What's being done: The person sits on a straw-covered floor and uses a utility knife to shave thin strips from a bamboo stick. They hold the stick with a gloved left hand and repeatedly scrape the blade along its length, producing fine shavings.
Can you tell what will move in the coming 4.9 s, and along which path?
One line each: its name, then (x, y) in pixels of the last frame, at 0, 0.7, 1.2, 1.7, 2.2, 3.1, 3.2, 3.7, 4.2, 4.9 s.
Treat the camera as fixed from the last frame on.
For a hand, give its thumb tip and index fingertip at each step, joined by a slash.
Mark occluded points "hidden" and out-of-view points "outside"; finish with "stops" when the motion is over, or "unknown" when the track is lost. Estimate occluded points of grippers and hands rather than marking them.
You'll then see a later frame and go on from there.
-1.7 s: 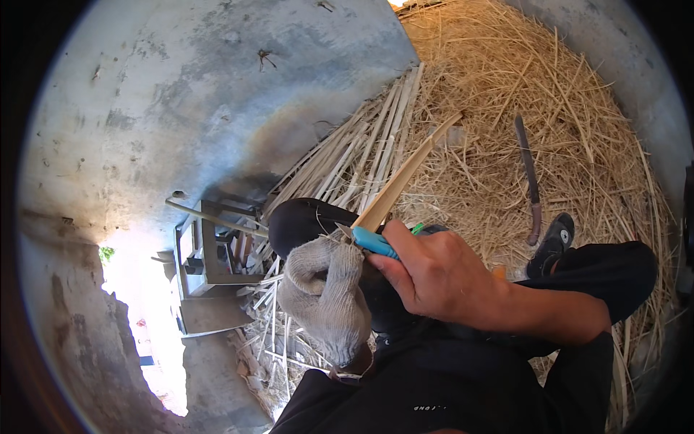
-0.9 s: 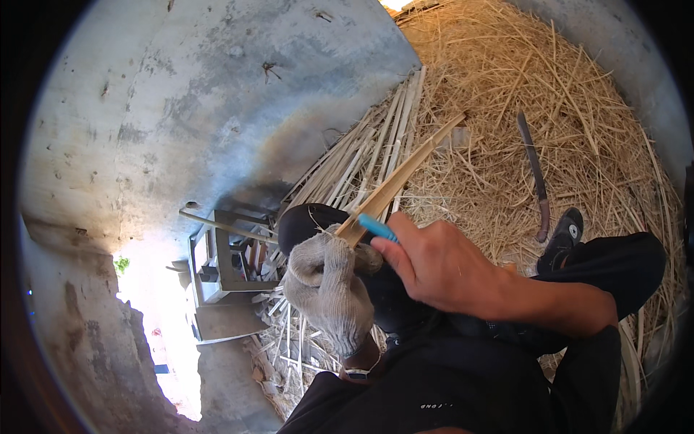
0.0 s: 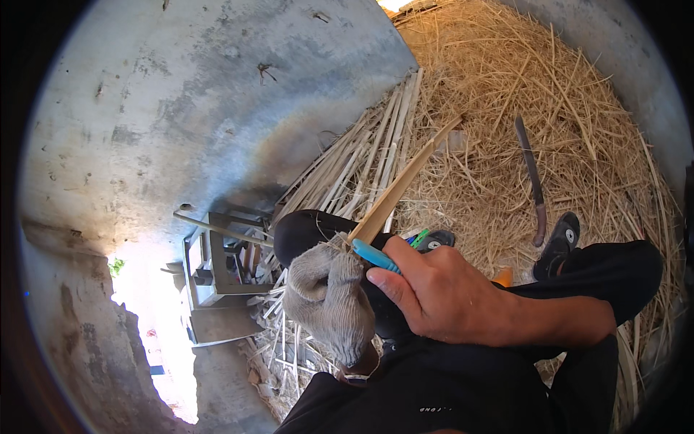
long flat bamboo strip: (402, 181) (400, 182) (420, 177) (400, 186) (401, 185) (392, 189) (395, 188) (389, 182) (381, 214) (374, 241)
blue utility knife: (374, 256) (370, 248) (387, 236) (384, 217) (396, 200) (400, 195) (393, 203) (384, 215) (361, 244) (374, 255)
left hand: (352, 253)/(341, 250) (346, 248)/(337, 251) (358, 242)/(351, 241) (335, 238)/(331, 241) (333, 239)/(332, 245) (331, 241)/(319, 242) (329, 244)/(318, 243) (332, 239)/(324, 232) (293, 276)/(261, 272) (237, 338)/(261, 336)
right hand: (371, 277)/(396, 272) (375, 258)/(400, 248) (382, 261)/(401, 251) (384, 235)/(404, 236) (390, 223)/(411, 225) (399, 207)/(415, 212) (395, 213)/(412, 219) (385, 226)/(399, 221) (362, 262)/(380, 249) (373, 272)/(387, 257)

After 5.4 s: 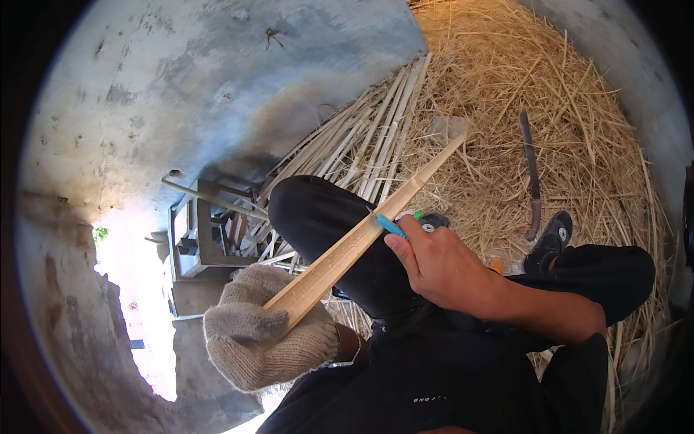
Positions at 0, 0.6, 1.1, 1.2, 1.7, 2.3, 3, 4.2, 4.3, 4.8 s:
long flat bamboo strip: (371, 228) (361, 231) (387, 231) (392, 232) (389, 236) (391, 234) (378, 228) (380, 223) (379, 222) (379, 230)
blue utility knife: (390, 226) (392, 222) (386, 256) (388, 263) (384, 265) (389, 263) (402, 215) (404, 201) (406, 201) (427, 184)
left hand: (229, 321)/(257, 299) (247, 295)/(262, 310) (247, 325)/(259, 330) (257, 315)/(267, 318) (267, 307)/(272, 313) (269, 300)/(268, 305) (267, 299)/(260, 303) (271, 289)/(254, 294) (270, 289)/(251, 292) (270, 295)/(250, 297)
right hand: (386, 256)/(402, 249) (386, 245)/(404, 245) (378, 283)/(406, 275) (387, 277)/(413, 273) (380, 289)/(399, 283) (395, 262)/(413, 256) (397, 229)/(415, 229) (403, 214)/(414, 214) (405, 213)/(417, 211) (422, 194)/(436, 198)

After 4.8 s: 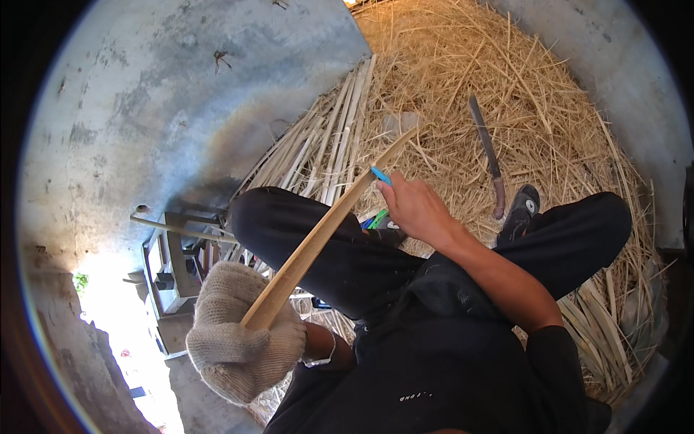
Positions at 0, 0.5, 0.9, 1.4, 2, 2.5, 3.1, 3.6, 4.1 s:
long flat bamboo strip: (331, 219) (331, 223) (321, 243) (318, 258) (317, 248) (337, 257) (335, 189) (343, 200) (316, 223)
blue utility knife: (382, 177) (389, 174) (348, 290) (324, 347) (338, 256) (333, 342) (299, 290) (310, 297) (353, 205)
left hand: (237, 297)/(219, 304) (232, 303)/(208, 308) (228, 314)/(201, 317) (268, 323)/(229, 320) (239, 324)/(238, 306) (296, 334)/(257, 320) (265, 301)/(233, 286) (272, 302)/(243, 284) (260, 312)/(242, 291)
right hand: (379, 188)/(393, 189) (387, 185)/(399, 186) (350, 316)/(349, 287) (317, 374)/(331, 342) (346, 281)/(373, 273) (326, 380)/(363, 360) (299, 320)/(333, 300) (310, 326)/(343, 305) (349, 225)/(371, 224)

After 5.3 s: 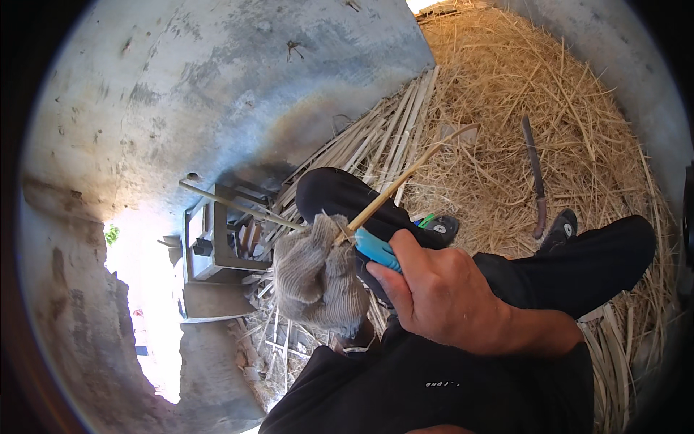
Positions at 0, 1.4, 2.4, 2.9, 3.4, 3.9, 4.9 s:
long flat bamboo strip: (397, 183) (417, 172) (421, 156) (423, 155) (422, 162) (424, 153) (423, 148)
blue utility knife: (376, 248) (392, 256) (404, 208) (408, 208) (411, 220) (401, 209) (393, 206)
left hand: (346, 241)/(325, 231) (364, 235)/(340, 225) (378, 204)/(365, 190) (388, 202)/(372, 186) (388, 209)/(368, 192) (383, 199)/(368, 184) (370, 190)/(360, 181)
right hand: (375, 272)/(404, 267) (384, 281)/(413, 277) (402, 215)/(427, 219) (403, 225)/(425, 226) (406, 232)/(425, 243) (397, 224)/(418, 228) (390, 210)/(412, 216)

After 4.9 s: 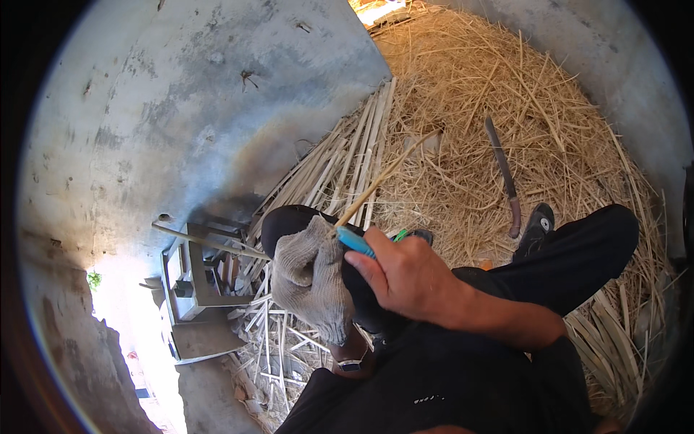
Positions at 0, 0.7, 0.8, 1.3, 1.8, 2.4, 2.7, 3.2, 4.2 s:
long flat bamboo strip: (378, 180) (377, 173) (371, 171) (386, 167) (394, 158) (381, 158) stops
blue utility knife: (356, 242) (378, 195) (363, 196) (416, 164) (391, 200) (402, 198) (392, 175) (386, 160) (390, 163)
left hand: (330, 232)/(317, 225) (324, 231)/(307, 219) (311, 227)/(297, 217) (307, 217)/(302, 210) (317, 206)/(316, 189) (302, 201)/(305, 188) (299, 193)/(303, 182) (310, 201)/(309, 186) (313, 197)/(311, 182)
right hand: (353, 248)/(377, 248) (364, 213)/(382, 218) (360, 216)/(380, 219) (417, 183)/(420, 179) (391, 219)/(404, 210) (403, 215)/(421, 214) (392, 190)/(410, 187) (390, 175)/(406, 171) (392, 177)/(408, 176)

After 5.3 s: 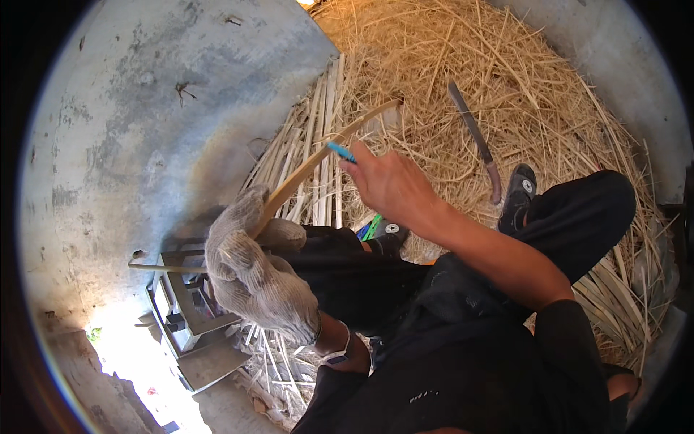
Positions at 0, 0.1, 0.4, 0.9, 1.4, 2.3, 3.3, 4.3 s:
long flat bamboo strip: (317, 157) (318, 157) (321, 154) (332, 142) (310, 166) (318, 184) (309, 193) (320, 186)
blue utility knife: (342, 152) (349, 145) (352, 141) (376, 121) (344, 163) (299, 259) (298, 222) (326, 188)
left hand: (222, 240)/(246, 205) (221, 239)/(246, 205) (219, 241)/(243, 203) (214, 217)/(242, 187) (218, 236)/(230, 214) (263, 262)/(256, 254) (250, 261)/(256, 261) (253, 251)/(277, 267)
right hand: (348, 165)/(365, 164) (352, 157)/(369, 154) (353, 155)/(366, 151) (403, 136)/(409, 140) (357, 177)/(369, 173) (316, 274)/(336, 259) (314, 246)/(329, 235) (340, 205)/(350, 197)

